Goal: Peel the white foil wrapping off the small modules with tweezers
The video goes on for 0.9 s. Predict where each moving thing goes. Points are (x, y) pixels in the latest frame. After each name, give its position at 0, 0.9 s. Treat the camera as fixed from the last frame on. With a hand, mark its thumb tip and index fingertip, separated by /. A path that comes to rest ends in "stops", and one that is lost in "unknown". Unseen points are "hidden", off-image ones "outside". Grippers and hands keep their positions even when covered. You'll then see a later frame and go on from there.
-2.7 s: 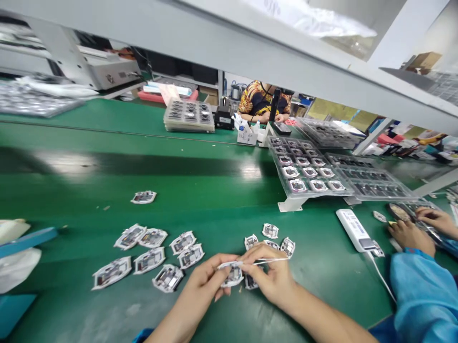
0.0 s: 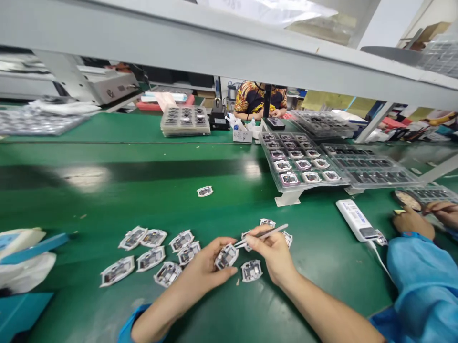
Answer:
metal tweezers: (263, 235) (255, 241)
right hand: (246, 239)/(249, 235) (238, 247)/(241, 244)

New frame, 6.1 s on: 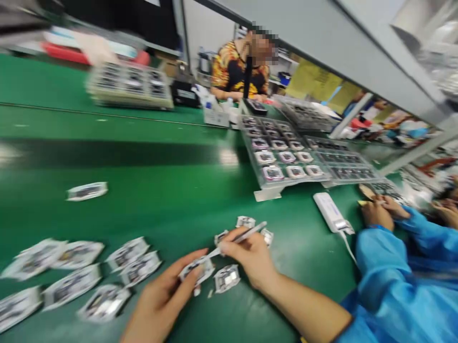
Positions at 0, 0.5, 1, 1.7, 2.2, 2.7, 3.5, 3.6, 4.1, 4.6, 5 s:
metal tweezers: (238, 239) (235, 250) (232, 249) (235, 249) (232, 257) (232, 264) (234, 253) (232, 254) (233, 253) (232, 257) (230, 258)
small white electronic module: (198, 270) (194, 283) (193, 286) (194, 283) (193, 282) (188, 283) (198, 279) (199, 280) (201, 281) (199, 282) (197, 281)
left hand: (200, 272)/(204, 260) (197, 283)/(209, 263) (202, 281)/(212, 266) (204, 285)/(210, 263) (202, 282)/(207, 260) (198, 273)/(201, 265) (195, 275)/(206, 265) (196, 276)/(207, 265) (201, 284)/(211, 266) (201, 284)/(210, 264) (199, 274)/(208, 264)
right hand: (215, 248)/(222, 245) (207, 265)/(215, 261) (207, 265)/(216, 259) (209, 265)/(217, 259) (208, 270)/(215, 265) (205, 274)/(207, 275) (209, 267)/(213, 264) (209, 266)/(214, 262) (209, 266)/(215, 263) (207, 270)/(212, 268) (207, 267)/(212, 263)

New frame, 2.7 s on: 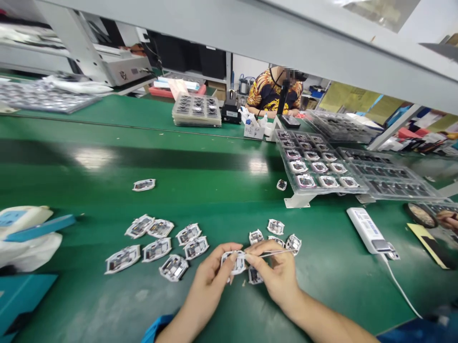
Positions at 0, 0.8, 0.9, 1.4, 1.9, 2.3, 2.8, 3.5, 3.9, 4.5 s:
small white electronic module: (234, 262) (241, 261) (241, 262) (243, 263) (242, 263) (241, 262) (241, 266) (237, 270) stops
left hand: (242, 254)/(242, 251) (240, 256)/(245, 252) (240, 258)/(246, 253) (244, 264)/(249, 254) (245, 264)/(249, 252) (243, 255)/(247, 252) (244, 250)/(247, 255) (242, 255)/(244, 262) stops

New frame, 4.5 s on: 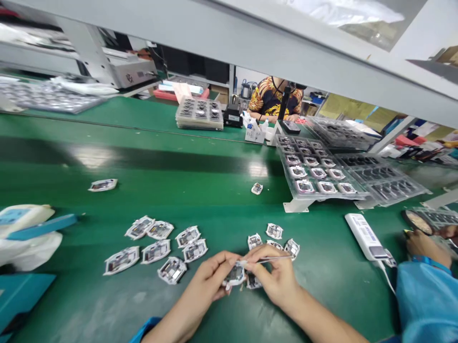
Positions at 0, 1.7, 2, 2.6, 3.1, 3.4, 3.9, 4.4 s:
metal tweezers: (266, 260) hidden hidden hidden (278, 249) (269, 256) (266, 255) (272, 243)
small white electronic module: (235, 274) (235, 185) (227, 184) (213, 182) stops
small white electronic module: (257, 189) (257, 189) (257, 189) (250, 218) (240, 255) (242, 267) (240, 263) (240, 260)
left hand: (242, 258)/(243, 266) (248, 188)/(237, 183) unknown

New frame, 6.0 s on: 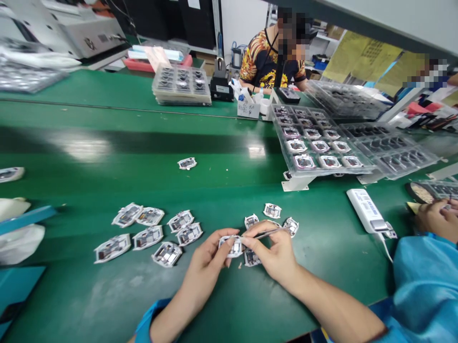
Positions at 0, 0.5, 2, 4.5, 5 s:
metal tweezers: (265, 233) (264, 231) (263, 229) hidden (276, 225)
small white electronic module: (231, 246) (236, 251) hidden hidden (231, 230)

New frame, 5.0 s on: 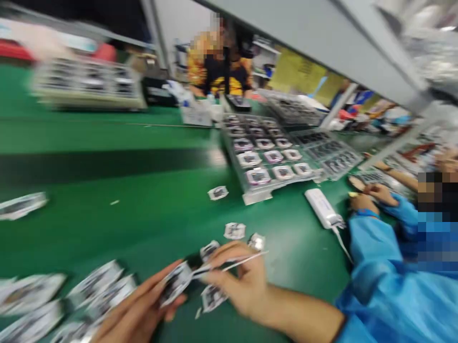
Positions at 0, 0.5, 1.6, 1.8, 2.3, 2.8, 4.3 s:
metal tweezers: (230, 264) (221, 268) (223, 312) (222, 315) (216, 287) (213, 289) (220, 293)
small white electronic module: (176, 283) (172, 316) (173, 324) (173, 323) (178, 323) (173, 328) (174, 315)
left hand: (179, 269)/(189, 262) (165, 307)/(185, 287) (177, 301)/(195, 291) (176, 301)/(196, 290) (180, 304)/(199, 291) (179, 306)/(196, 295) (185, 322)/(191, 282)
right hand: (198, 281)/(205, 273) (191, 286)/(194, 281) (179, 328)/(176, 340) (179, 331)/outside (185, 307)/(186, 307) (185, 309)/(187, 308) (183, 311)/(182, 315)

